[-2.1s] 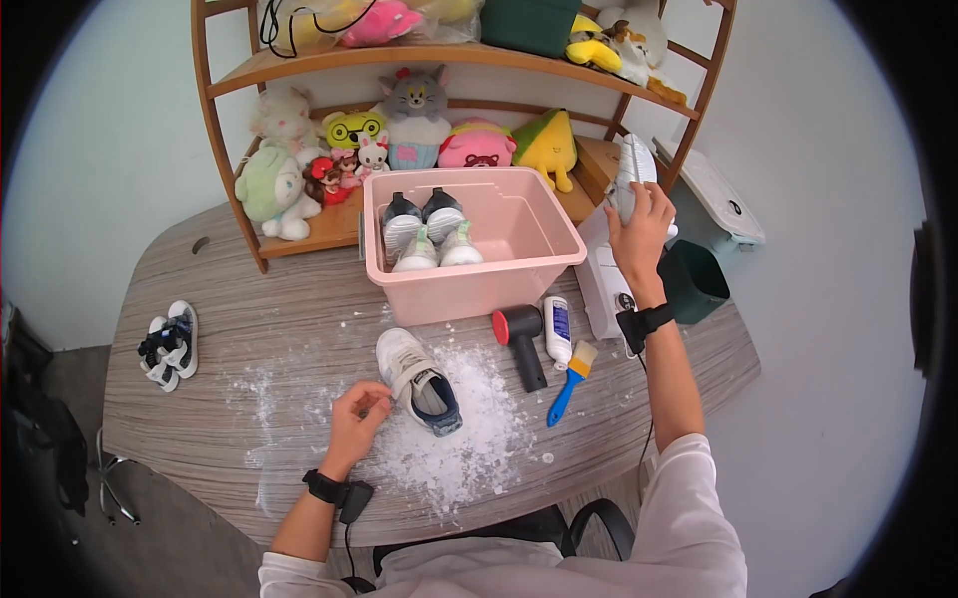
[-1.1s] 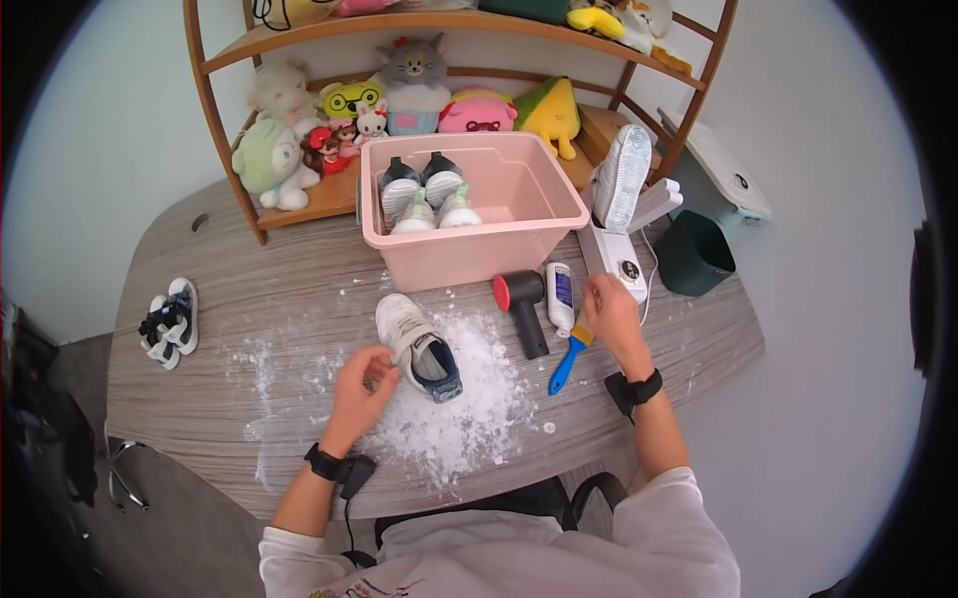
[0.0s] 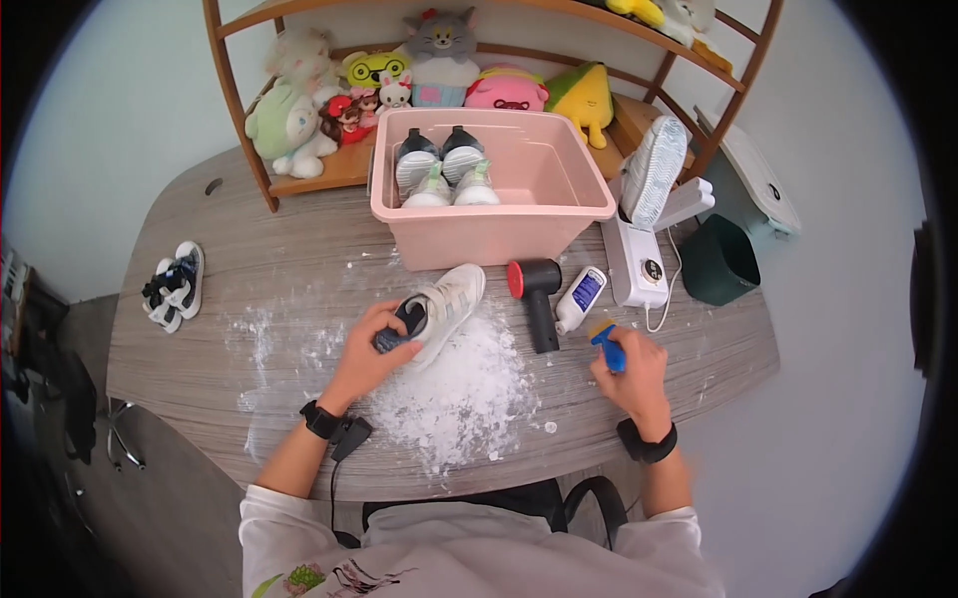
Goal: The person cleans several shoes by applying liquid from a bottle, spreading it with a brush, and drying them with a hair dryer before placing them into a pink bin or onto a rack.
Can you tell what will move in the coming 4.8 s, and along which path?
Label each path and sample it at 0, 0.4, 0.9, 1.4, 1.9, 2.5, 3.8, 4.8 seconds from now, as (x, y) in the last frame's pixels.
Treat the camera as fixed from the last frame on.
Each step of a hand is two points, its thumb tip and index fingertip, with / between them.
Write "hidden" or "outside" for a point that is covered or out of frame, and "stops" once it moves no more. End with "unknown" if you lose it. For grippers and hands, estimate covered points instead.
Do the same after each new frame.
blue-handled brush: (609, 345) (446, 385) (468, 367) (448, 381) (457, 368) (516, 308) (520, 304) (472, 362)
left hand: (419, 350)/(401, 339) (403, 331)/(395, 325) (403, 331)/(395, 327) (402, 330)/(396, 325) (400, 328)/(393, 323) (398, 326)/(393, 324) (397, 322)/(394, 315) (391, 323)/(390, 316)
right hand: (604, 351)/(614, 339) (446, 397)/(454, 386) (466, 377)/(475, 365) (447, 394)/(455, 378) (451, 381)/(463, 361) (506, 321)/(523, 311) (517, 311)/(531, 306) (476, 367)/(481, 356)

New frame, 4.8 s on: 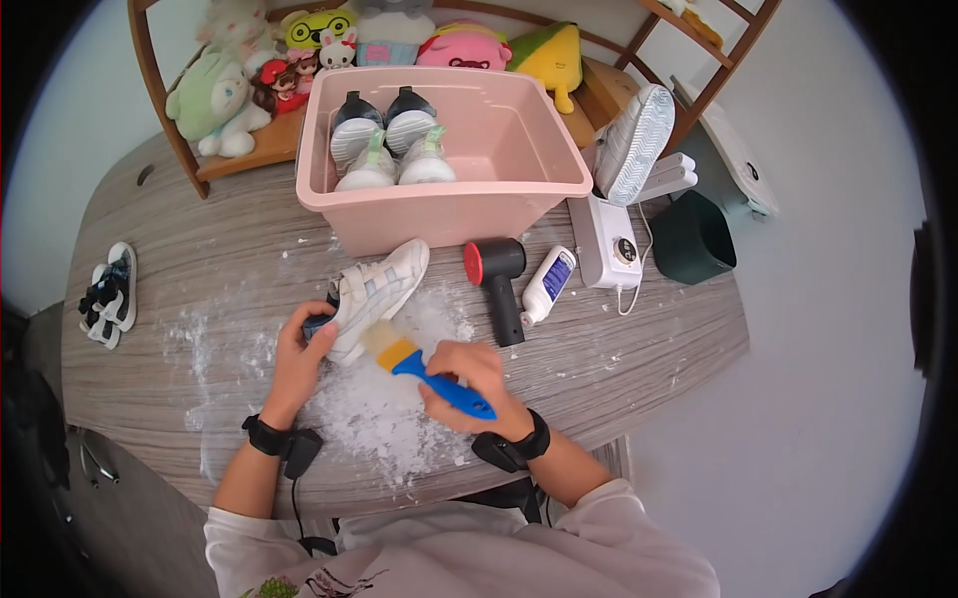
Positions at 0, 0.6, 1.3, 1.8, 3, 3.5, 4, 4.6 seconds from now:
white sneaker with strap: (370, 299) (374, 302) (364, 341) (362, 347) (361, 349) (360, 368) (370, 395) (370, 395)
blue-handled brush: (428, 375) (437, 359) (497, 303) (481, 336) (466, 375) (473, 305) (456, 331) (462, 352)
left hand: (332, 325)/(331, 315) (329, 323)/(311, 289) (310, 315)/(299, 295) (310, 319)/(302, 301) (307, 324)/(300, 303) (320, 330)/(321, 300) (342, 350)/(352, 318) (342, 349)/(351, 318)
right hand: (433, 379)/(438, 369) (436, 368)/(441, 356) (497, 306)/(498, 296) (504, 293)/(484, 326) (463, 325)/(463, 362) (494, 300)/(484, 298) (467, 314)/(452, 317) (481, 304)/(462, 337)

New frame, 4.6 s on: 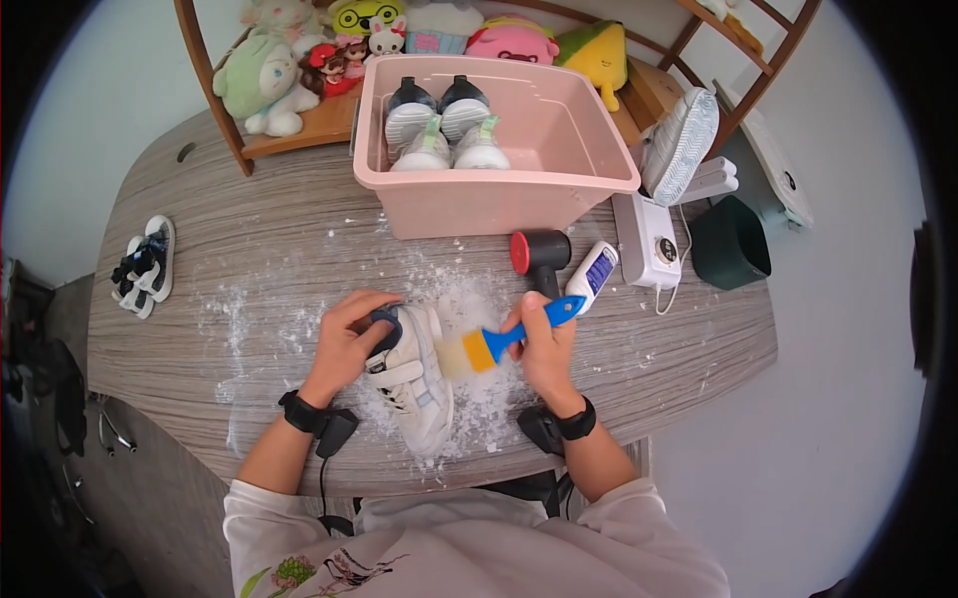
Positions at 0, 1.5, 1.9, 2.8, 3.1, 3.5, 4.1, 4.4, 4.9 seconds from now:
white sneaker with strap: (410, 375) (426, 367) (424, 342) (400, 314) (400, 315) (402, 313) stops
blue-handled brush: (509, 336) (490, 298) (483, 293) stops
white bottle with blue label: (591, 277) (591, 277) (591, 277) (629, 280) (572, 268) (539, 279) (524, 304) (504, 329) (483, 347)
left hand: (386, 328)/(398, 298) (399, 387)/(400, 314) (392, 372)/(390, 319) (372, 328)/(359, 296) (373, 333)/(359, 296) (374, 331)/(360, 295) (368, 324)/(356, 295) (368, 326)/(358, 314) (383, 340)/(363, 339)
right hand: (530, 291)/(508, 323) (508, 329)/(488, 303) (610, 304)/(615, 288) (615, 274)/(620, 274) (555, 262)/(570, 240) (526, 279)/(537, 260) (485, 322)/(530, 286) (459, 351)/(511, 308) (439, 367)/(493, 325)

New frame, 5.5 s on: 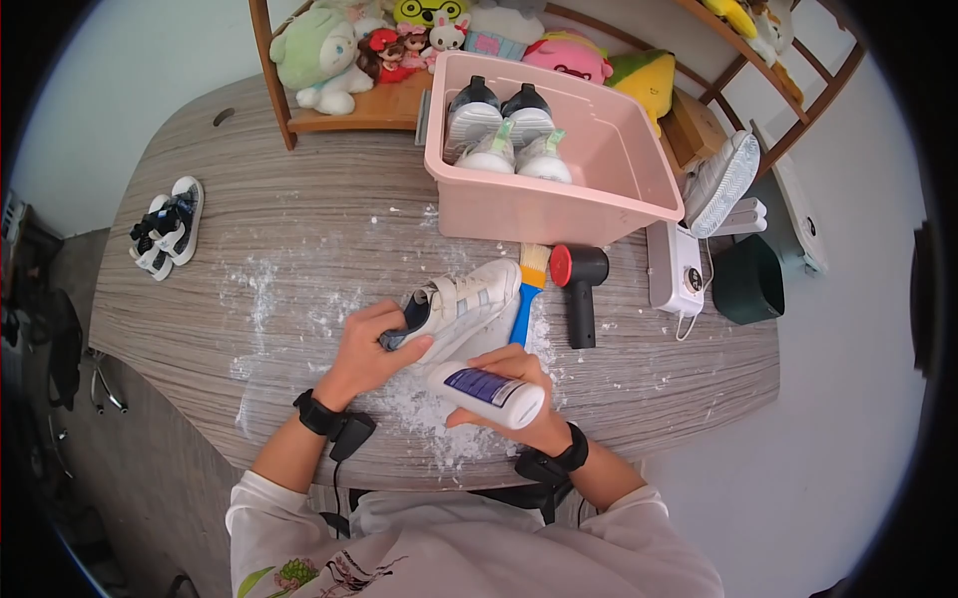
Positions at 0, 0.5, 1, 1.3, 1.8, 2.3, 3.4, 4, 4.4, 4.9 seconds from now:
white sneaker with strap: (455, 311) (454, 310) (454, 307) (454, 308) (451, 310) (450, 311) (431, 309) (433, 335) (430, 336) (433, 355)
white bottle with blue label: (486, 393) (481, 402) (480, 407) (493, 392) (590, 305) (574, 313) (566, 307) (565, 317) (553, 318) (538, 324)
left hand: (427, 342)/(414, 328) (427, 342)/(415, 326) (428, 342)/(414, 328) (427, 341)/(409, 331) (420, 339)/(397, 331) (417, 337)/(395, 324) (384, 309)/(380, 280) (375, 322)/(388, 299) (376, 315)/(387, 293) (385, 319)/(386, 289)
right hand: (446, 424)/(489, 373) (441, 426)/(478, 378) (438, 427)/(476, 379) (448, 413)/(494, 366) (562, 305)/(601, 291) (552, 309)/(575, 299) (545, 301)/(556, 300) (551, 304)/(562, 305) (540, 309)/(549, 309) (514, 336)/(533, 315)

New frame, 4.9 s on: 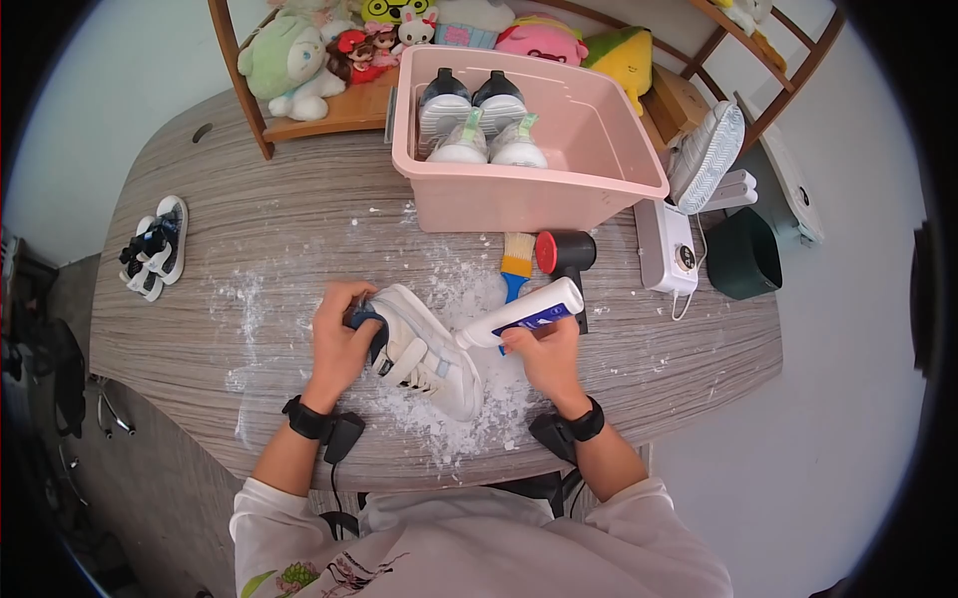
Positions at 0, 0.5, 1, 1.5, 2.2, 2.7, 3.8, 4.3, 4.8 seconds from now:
white sneaker with strap: (421, 353) (421, 356) (422, 355) (440, 384) (443, 389) (444, 420) (418, 353) (418, 351) (404, 340)
white bottle with blue label: (524, 314) (527, 318) (534, 321) (517, 318) (515, 315) (514, 305) (539, 295) (535, 300) (537, 306)
left hand: (370, 320)/(369, 291) (373, 320)/(373, 292) (379, 316)/(379, 289) (406, 343)/(413, 312) (412, 344)/(417, 314) (425, 372)/(445, 342) (376, 310)/(367, 288) (369, 305)/(366, 289) (360, 301)/(372, 302)
right hand: (500, 329)/(518, 305) (498, 337)/(516, 306) (506, 332)/(516, 321) (484, 342)/(496, 317) (483, 333)/(498, 304) (497, 314)/(502, 308) (523, 300)/(545, 264) (525, 307)/(557, 303) (441, 374)/(449, 297)

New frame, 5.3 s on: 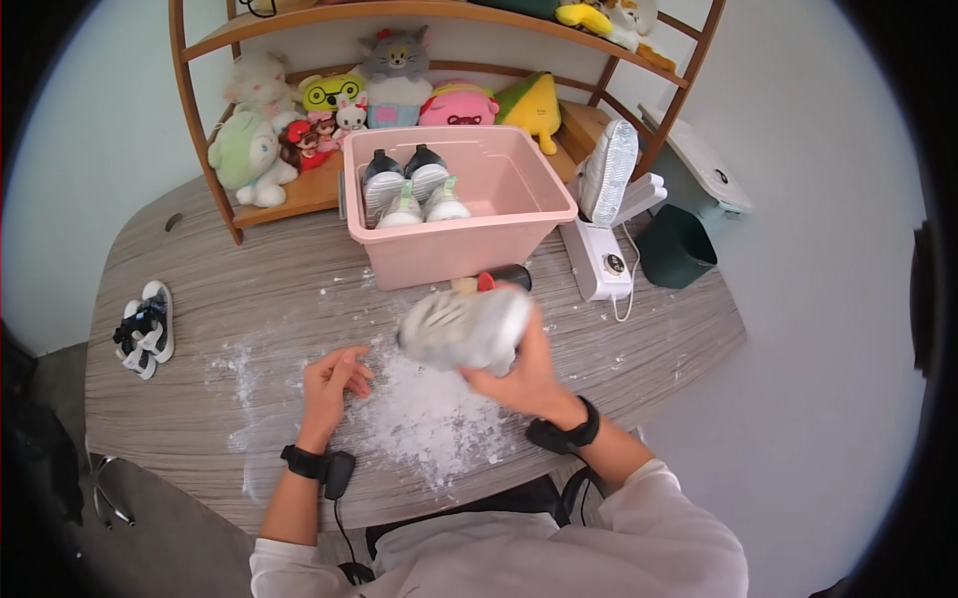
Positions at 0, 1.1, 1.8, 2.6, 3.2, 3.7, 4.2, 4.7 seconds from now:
white sneaker with strap: (464, 329) (669, 156) (660, 178) stops
navy sneaker with white toe: (154, 320) (154, 320) (154, 320) (154, 320) (156, 314) (214, 313) (353, 335) (391, 326)
left hand: (350, 353)/(367, 353) (363, 357)/(373, 357) (365, 357)/(373, 359) (353, 354)/(364, 362) (164, 331)/(147, 316) (226, 334)/(211, 339) (352, 375)/(340, 373) (387, 362)/(376, 361)
right hand: (461, 368)/(499, 287) (663, 151)/(688, 144) (657, 189)/(680, 188) (612, 269)/(623, 257) (580, 288)/(578, 287) (566, 295)/(566, 296) (547, 307)/(548, 304) (488, 357)/(477, 354)

